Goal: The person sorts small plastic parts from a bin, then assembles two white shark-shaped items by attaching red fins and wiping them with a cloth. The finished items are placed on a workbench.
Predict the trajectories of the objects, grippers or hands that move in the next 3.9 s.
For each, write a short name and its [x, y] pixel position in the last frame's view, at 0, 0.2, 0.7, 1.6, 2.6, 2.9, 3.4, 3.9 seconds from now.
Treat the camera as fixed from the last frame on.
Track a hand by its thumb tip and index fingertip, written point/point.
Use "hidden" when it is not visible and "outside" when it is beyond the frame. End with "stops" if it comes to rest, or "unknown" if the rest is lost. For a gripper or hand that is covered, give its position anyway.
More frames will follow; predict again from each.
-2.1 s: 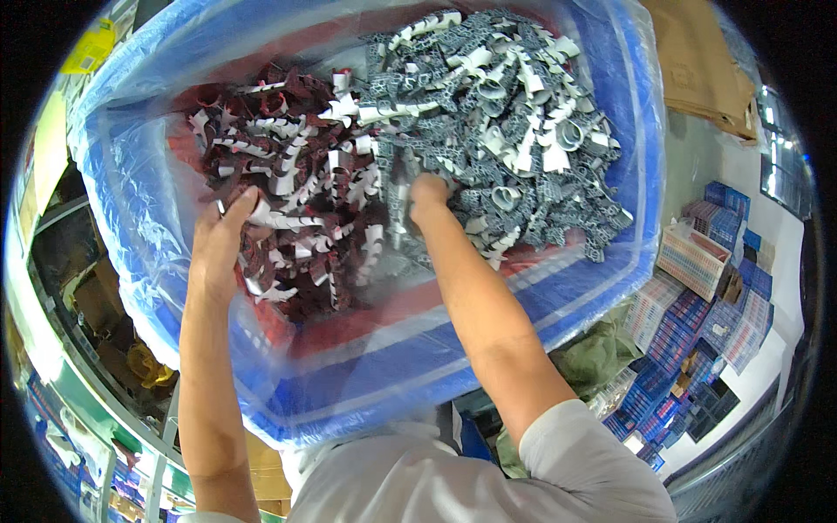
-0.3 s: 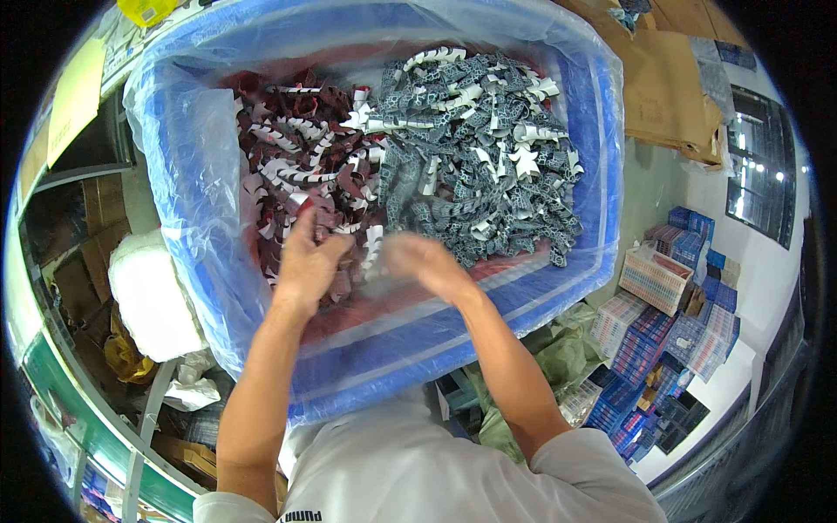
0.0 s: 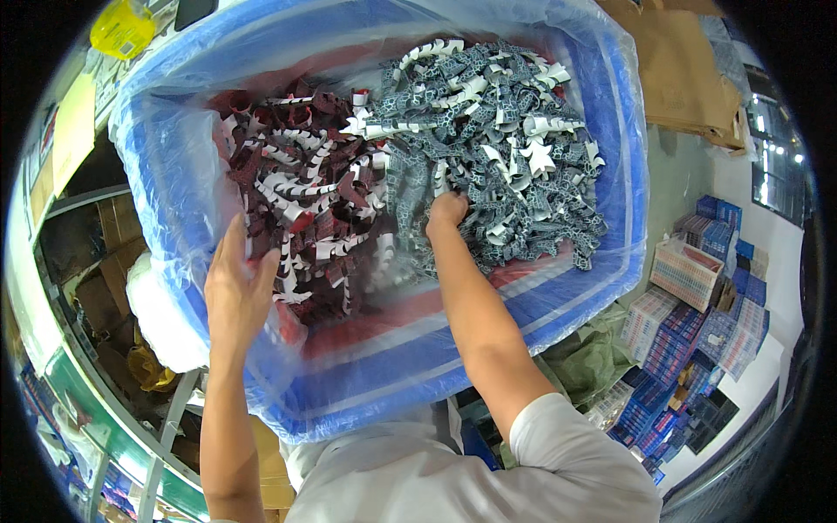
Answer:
red and white toy shark: hidden hidden hidden [48, 372] [48, 372] [49, 362] [41, 338] [35, 314]
dark red curved plastic part: hidden hidden hidden hidden hidden [491, 287] [403, 271] [400, 289]
left hand: [270, 250]/[243, 212] [219, 306]/[191, 270] [184, 334]/[171, 317] [214, 417]/[209, 409] [66, 371]/[61, 388] [56, 359]/[54, 362] unknown
right hand: [450, 192]/[454, 188] [448, 188]/[451, 189] [452, 172]/[444, 178] [460, 177]/[456, 192] [511, 230]/[511, 248] [488, 238]/[484, 251] [406, 281]/[402, 281] [419, 316]/[417, 311]

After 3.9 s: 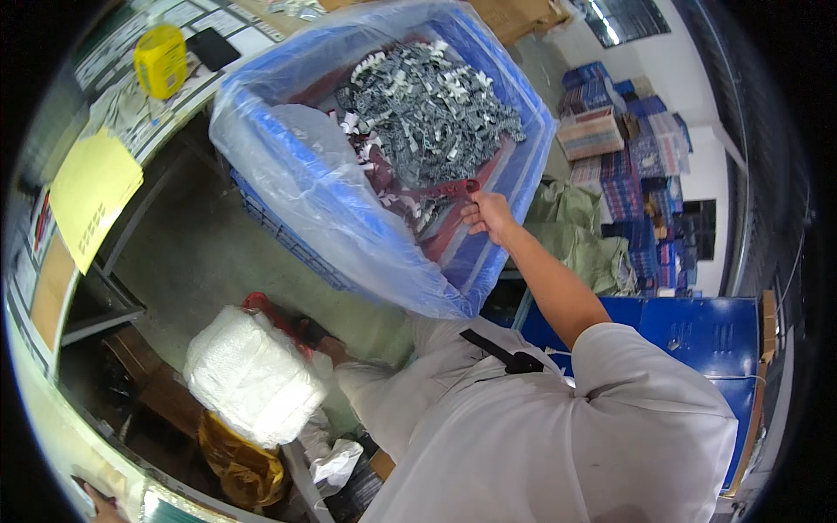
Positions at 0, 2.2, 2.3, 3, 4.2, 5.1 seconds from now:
red and white toy shark: [92, 494] [89, 452] stops
left hand: [99, 490]/[91, 499] [294, 182]/[246, 163] stops
right hand: [471, 193]/[464, 199] [425, 81]/[425, 65] [405, 103]/[400, 86] [418, 118]/[412, 111] [467, 89]/[469, 80] [430, 179]/[424, 176]

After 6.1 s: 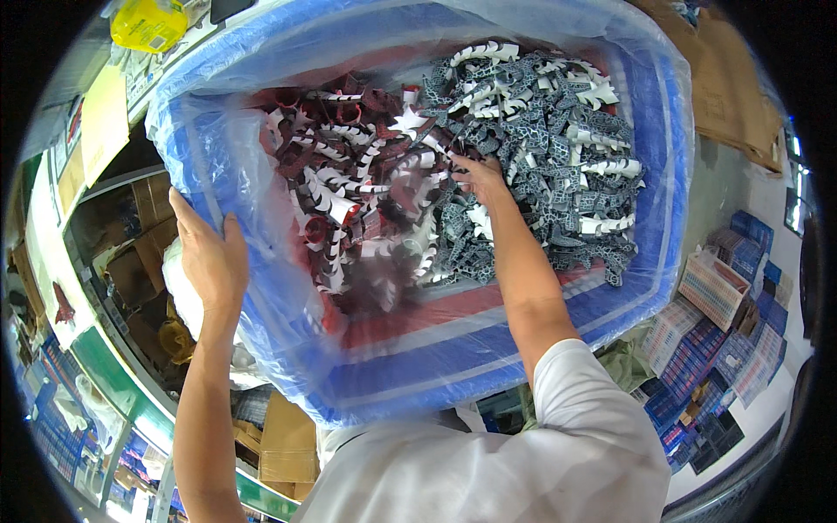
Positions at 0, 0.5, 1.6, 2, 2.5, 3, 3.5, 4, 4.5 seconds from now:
grey patterned plastic part: hidden [436, 110] [430, 92] [431, 78] hidden hidden hidden hidden hidden
right hand: [449, 159]/[462, 155] [424, 151]/[425, 159] [457, 94]/[462, 82] [445, 76]/[453, 52] [512, 77]/[516, 67] [427, 68]/[438, 62] [630, 81]/[636, 82] [453, 77]/[436, 69] [454, 82]/[435, 70]

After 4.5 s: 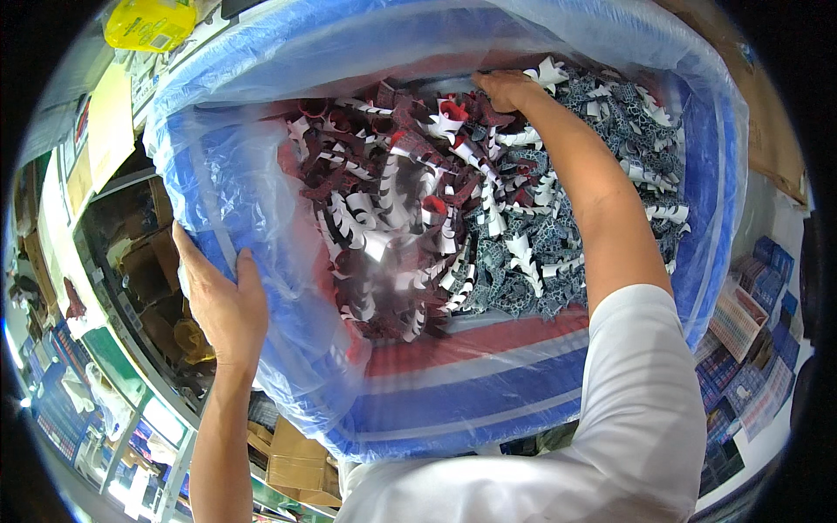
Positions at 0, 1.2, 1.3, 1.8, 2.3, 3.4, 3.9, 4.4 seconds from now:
left hand: [237, 254]/[174, 222] [239, 249]/[177, 216] [239, 249]/[177, 216] [236, 248]/[176, 214] [238, 247]/[177, 214] [235, 243]/[174, 210] [242, 237]/[182, 201] [253, 238]/[190, 199]
right hand: [498, 95]/[478, 80] [673, 107]/[675, 91] [700, 126]/[707, 109] [525, 136]/[522, 121] [665, 179]/[683, 157] [616, 113]/[617, 125] [471, 284]/[461, 251] [604, 291]/[611, 277]

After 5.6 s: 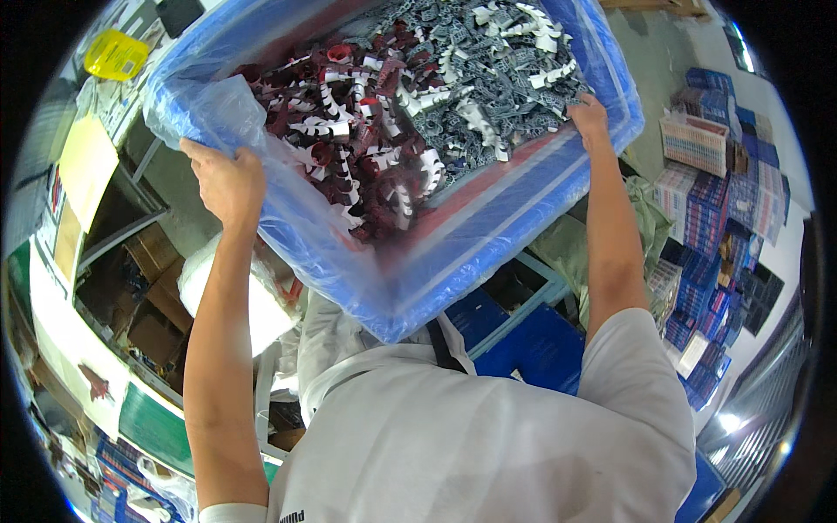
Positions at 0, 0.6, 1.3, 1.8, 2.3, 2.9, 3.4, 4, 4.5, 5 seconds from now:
left hand: [237, 150]/[183, 141] [246, 148]/[188, 144] [241, 148]/[185, 143] [238, 149]/[180, 144] [234, 147]/[173, 145] [290, 351]/[291, 357] [274, 371]/[282, 372] [264, 335]/[277, 337] [259, 303]/[271, 305] [171, 418]/[170, 417]
right hand: [575, 108]/[576, 97] [448, 183]/[446, 176] [465, 190]/[463, 181] [567, 128]/[573, 108] [351, 240]/[350, 234] [429, 233]/[429, 222] [369, 254]/[368, 238] [198, 250]/[202, 247] [215, 198]/[217, 190] [220, 175]/[223, 169]

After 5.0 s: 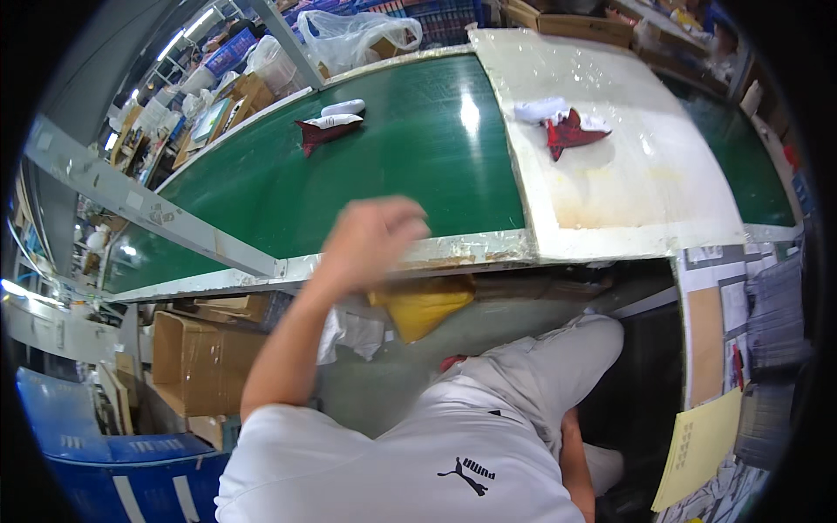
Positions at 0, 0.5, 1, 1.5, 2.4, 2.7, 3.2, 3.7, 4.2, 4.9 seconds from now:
red and white toy shark: [327, 129] [350, 117] [439, 117] [636, 192] [618, 198] [659, 219] [656, 419] [695, 428] stops
small white oblong plastic piece: [343, 109] [367, 98] [455, 87] [669, 183] [672, 177] stops
left hand: [416, 234]/[416, 223] [343, 132]/[364, 90] [431, 127]/[445, 74] [621, 185]/[671, 163] [604, 199]/[621, 167] [638, 215]/[658, 176] [633, 389]/[635, 383] [646, 449]/[666, 425] [651, 454]/[664, 431] [656, 456]/[669, 433]
right hand: [560, 424]/[562, 423] [543, 419]/[543, 418] [552, 416]/[551, 414] [610, 429]/[624, 435] [679, 481]/[686, 483] [670, 487]/[677, 490] [683, 472]/[684, 471] [682, 461]/[684, 460] stops

